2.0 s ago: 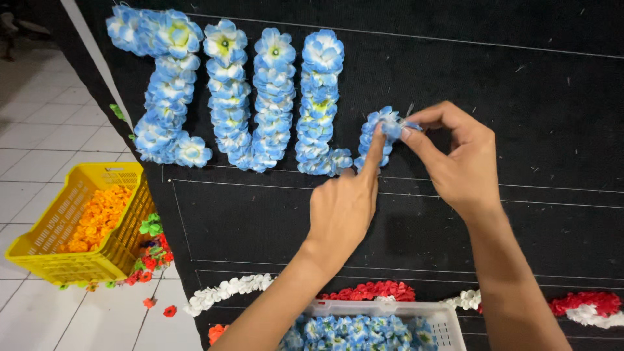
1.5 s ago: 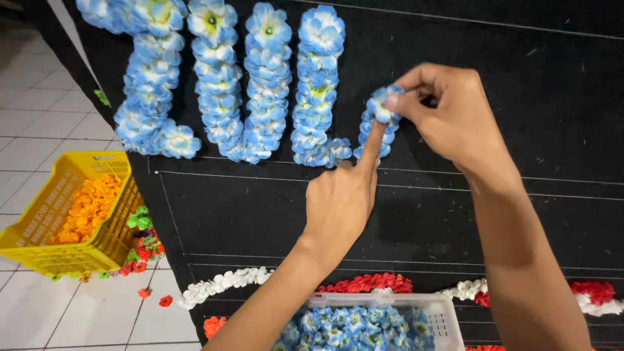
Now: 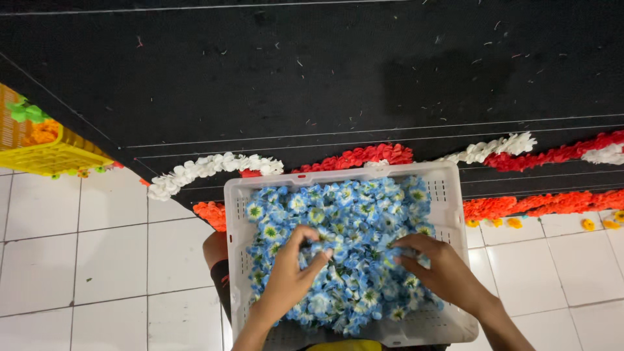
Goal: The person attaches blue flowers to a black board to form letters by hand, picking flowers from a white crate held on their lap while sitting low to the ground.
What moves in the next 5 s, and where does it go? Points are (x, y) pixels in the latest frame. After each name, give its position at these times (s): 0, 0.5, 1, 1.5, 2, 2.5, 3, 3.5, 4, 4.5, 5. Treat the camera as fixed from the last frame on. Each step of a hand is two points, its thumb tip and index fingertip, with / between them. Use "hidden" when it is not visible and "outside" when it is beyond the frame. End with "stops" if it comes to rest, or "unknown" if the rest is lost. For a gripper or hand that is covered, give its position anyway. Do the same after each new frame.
bunch of blue flowers: (317, 249) (343, 245) (332, 238) (310, 216) (311, 149) (251, 76) (256, 71) outside (312, 6) (316, 14) outside
blue fabric flower: (392, 257) (375, 242) (375, 236) (409, 137) outside outside outside hidden hidden hidden hidden
blue fabric flower: hidden hidden hidden hidden (351, 165) (306, 85) outside outside outside outside outside
blue fabric flower: hidden hidden hidden hidden hidden hidden (267, 14) outside outside outside outside
left hand: (331, 255)/(324, 245) (360, 253)/(360, 230) (337, 234)/(335, 220) (322, 206)/(315, 186) (321, 144)/(307, 101) (228, 27)/(258, 19) (246, 2)/outside outside outside outside outside
right hand: (397, 261)/(392, 247) (381, 247)/(374, 235) (380, 238)/(384, 230) (414, 141)/(422, 129) outside (306, 93)/(277, 7) outside outside outside outside outside

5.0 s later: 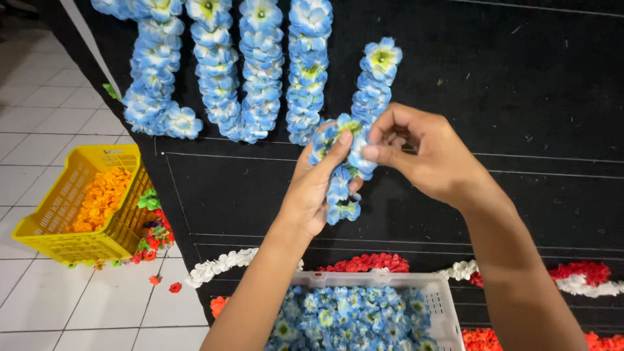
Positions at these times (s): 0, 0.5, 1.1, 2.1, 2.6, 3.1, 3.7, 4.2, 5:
bunch of blue flowers: (341, 166) (330, 173) (336, 181) (330, 174) (344, 170) (348, 169) (351, 174) (355, 212) (313, 204)
blue fabric flower: (363, 152) (375, 167) (395, 88) (387, 44) hidden hidden hidden hidden hidden
blue fabric flower: hidden (354, 138) (374, 158) (379, 102) (392, 39) (390, 34) stops
left hand: (351, 134)/(350, 134) (342, 138)/(340, 135) (366, 164)/(362, 156) (354, 145)/(354, 137) (356, 156)/(362, 124) (364, 158)/(354, 131) (372, 177)/(357, 118) (388, 212)/(383, 182) (319, 171)/(319, 173)
right hand: (364, 149)/(372, 146) (381, 166)/(369, 151) (402, 87)/(401, 84) (387, 96)/(390, 93) (395, 36)/(397, 38) (388, 32)/(398, 30) (370, 162)/(369, 154) (395, 203)/(396, 192) (378, 212)/(379, 212)

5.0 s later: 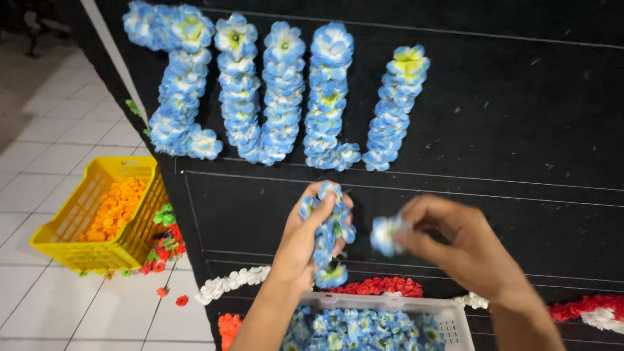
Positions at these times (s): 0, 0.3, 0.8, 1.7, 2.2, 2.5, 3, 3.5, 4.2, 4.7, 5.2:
bunch of blue flowers: (329, 226) (336, 222) (331, 220) (353, 194) (357, 176) (388, 76) (387, 100) (386, 123) (362, 225) (378, 269) (366, 208)
blue fabric flower: (387, 236) (350, 272) (401, 196) (417, 47) (417, 48) (417, 48) (417, 48) (417, 48) hidden hidden hidden
blue fabric flower: hidden hidden hidden (365, 168) (394, 154) (450, 106) (445, 62) (427, 54) (428, 52) (428, 52) hidden
blue fabric flower: hidden hidden hidden hidden hidden hidden hidden hidden (428, 164) (457, 61) (445, 54)
left hand: (336, 194)/(335, 195) (332, 191)/(336, 196) (334, 198)/(340, 181) (367, 174)/(361, 173) (380, 155)/(377, 146) (406, 76)/(381, 80) (381, 122)/(413, 45) (372, 130)/(405, 53) (380, 194)/(371, 178) (373, 246)/(368, 226) (366, 188)/(366, 184)
right hand: (396, 239)/(397, 238) (361, 289)/(354, 263) (403, 200)/(406, 187) (415, 33)/(438, 65) (396, 153)/(391, 148) (450, 109)/(458, 92) (444, 65)/(452, 53) (430, 51)/(435, 53) (433, 166)/(436, 158) (452, 64)/(453, 56) (445, 102)/(445, 110)

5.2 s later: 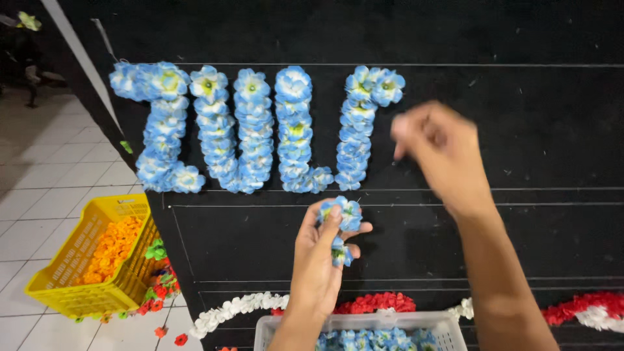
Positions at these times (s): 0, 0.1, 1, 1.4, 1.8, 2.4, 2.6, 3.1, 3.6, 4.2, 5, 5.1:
bunch of blue flowers: (340, 226) (341, 219) (345, 228) (339, 228) (344, 227) (374, 154) hidden hidden hidden (345, 210) (334, 221) (335, 220)
blue fabric flower: hidden hidden (375, 198) (392, 199) (398, 204) (413, 108) (402, 91) (394, 82) stops
blue fabric flower: hidden hidden hidden hidden hidden hidden hidden hidden hidden (353, 190) (373, 150) (372, 153)
left hand: (338, 208)/(339, 203) (340, 200)/(341, 201) (361, 200)/(366, 204) (341, 215)/(346, 194) (344, 213)/(348, 205) (372, 162)/(387, 127) (371, 145)/(383, 88) (364, 137)/(374, 84) (362, 139)/(375, 87) (349, 191)/(362, 176) (335, 207)/(337, 206) (337, 206)/(337, 202)
right hand: (394, 126)/(396, 133) (378, 183)/(372, 176) (383, 203)/(378, 193) (391, 201)/(389, 192) (407, 204)/(397, 198) (410, 109)/(418, 102) (398, 91)/(402, 81) (390, 79)/(396, 81) (392, 76)/(407, 93) (359, 194)/(355, 190) (379, 152)/(378, 150) (373, 151)/(375, 149)

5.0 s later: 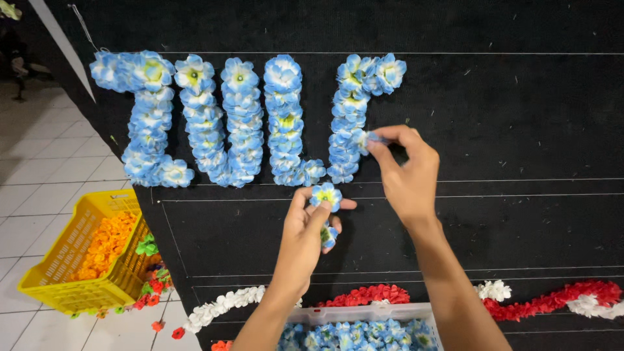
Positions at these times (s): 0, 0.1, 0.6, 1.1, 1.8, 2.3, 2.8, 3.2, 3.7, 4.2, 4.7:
bunch of blue flowers: (327, 214) (328, 214) (341, 228) hidden hidden hidden hidden hidden hidden hidden hidden
blue fabric flower: (326, 197) (327, 195) (345, 207) (373, 143) (371, 135) (371, 135) hidden hidden hidden hidden hidden
blue fabric flower: (328, 237) (329, 234) (340, 245) (328, 228) (368, 189) (377, 149) (376, 133) (372, 132) (371, 134) (371, 133) (366, 135)
left hand: (328, 201)/(330, 200) (329, 199)/(330, 195) (345, 209)/(337, 198) (325, 235)/(324, 210) (354, 210)/(352, 166) (350, 185)/(363, 143) (355, 182)/(365, 138) (349, 178)/(360, 133) (342, 182)/(354, 142) (343, 182)/(356, 143) (338, 182)/(354, 141)
right hand: (372, 143)/(371, 141) (367, 143)/(368, 141) (346, 203)/(347, 195) (382, 142)/(381, 140) (372, 185)/(372, 181) (378, 142)/(381, 139) (374, 130)/(378, 131) (375, 134)/(376, 138) (368, 141)/(374, 162) (377, 134)/(377, 131) (371, 135)/(373, 136)

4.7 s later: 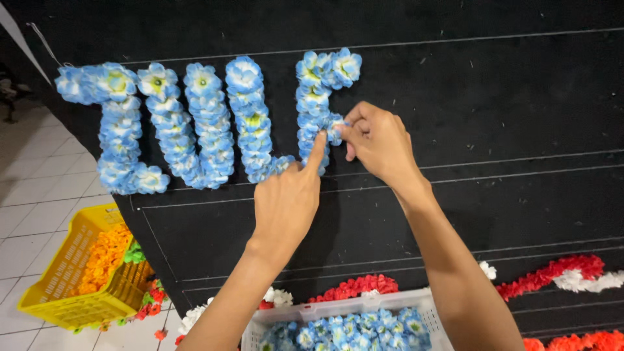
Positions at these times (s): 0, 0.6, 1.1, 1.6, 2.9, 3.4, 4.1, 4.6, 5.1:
white plastic crate of blue flowers: (346, 328) (346, 328) (346, 328) hidden outside outside (403, 349) stops
blue fabric flower: hidden hidden hidden hidden hidden hidden (430, 293) (389, 203) (379, 171)
left hand: (309, 176)/(322, 135) (315, 173)/(330, 134) (317, 207)/(319, 168) unknown
right hand: (338, 128)/(341, 129) (333, 130)/(348, 150) (340, 125)/(350, 149) (417, 265)/(425, 282) outside (411, 316)/(397, 290) (435, 298)/(434, 292) (394, 202)/(396, 199) (382, 168)/(383, 163)

